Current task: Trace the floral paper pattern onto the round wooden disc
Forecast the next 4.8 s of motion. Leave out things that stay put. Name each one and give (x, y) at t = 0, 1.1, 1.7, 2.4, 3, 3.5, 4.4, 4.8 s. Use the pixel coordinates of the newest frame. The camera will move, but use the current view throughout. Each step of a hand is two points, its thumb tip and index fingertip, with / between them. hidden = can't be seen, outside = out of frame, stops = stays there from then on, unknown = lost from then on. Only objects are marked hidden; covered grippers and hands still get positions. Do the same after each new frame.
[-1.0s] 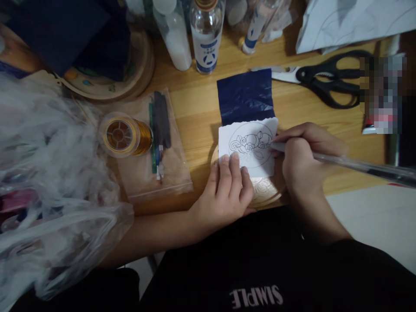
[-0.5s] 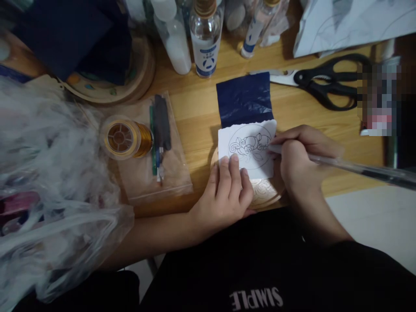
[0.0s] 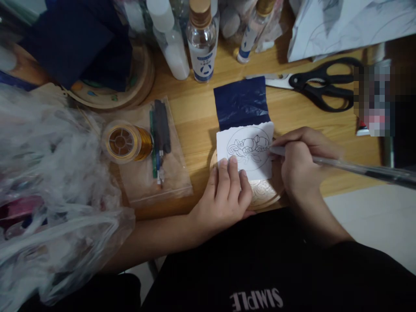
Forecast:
clear pen with white grip: (338, 164) (341, 164) (310, 214) (293, 213) (294, 210) (298, 210) (311, 174) (286, 154)
left hand: (253, 205)/(243, 174) (255, 206)/(243, 174) (256, 211)/(242, 174) (265, 204)/(249, 173) (282, 208)/(260, 170) (280, 205)/(260, 168) (285, 206)/(261, 169) (285, 206)/(262, 170)
right hand: (287, 145)/(271, 145) (285, 145)/(272, 146) (273, 177)/(268, 171) (272, 181)/(264, 174) (275, 184)/(262, 171) (275, 185)/(260, 169) (271, 150)/(251, 142) (240, 141)/(229, 129)

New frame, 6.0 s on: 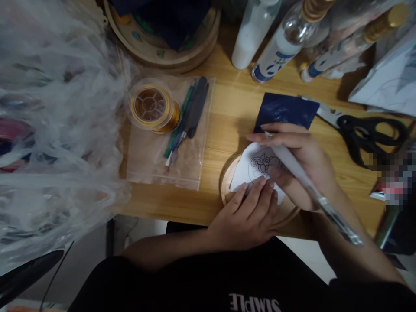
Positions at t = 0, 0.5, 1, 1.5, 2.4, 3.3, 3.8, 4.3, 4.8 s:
clear pen with white grip: (312, 187) (287, 179) (329, 201) (374, 225) (371, 221) (364, 216) (361, 214) stops
white floral pattern paper: (257, 171) (254, 171) (266, 169) stops

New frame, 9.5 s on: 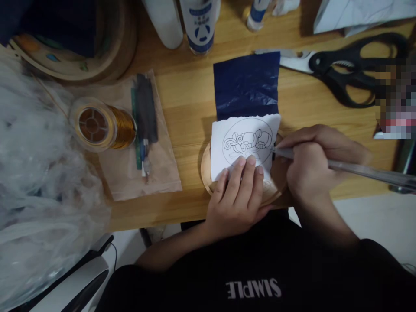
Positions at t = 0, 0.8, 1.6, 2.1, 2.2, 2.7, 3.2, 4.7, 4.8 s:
clear pen with white grip: (343, 166) (344, 166) (397, 190) (281, 203) (281, 203) (299, 205) (394, 208) (339, 187) (336, 187)
left hand: (279, 209)/(261, 168) (277, 207)/(261, 168) (279, 208)/(261, 168) (277, 208)/(261, 170) (275, 209)/(259, 171) (266, 210)/(250, 176) stops

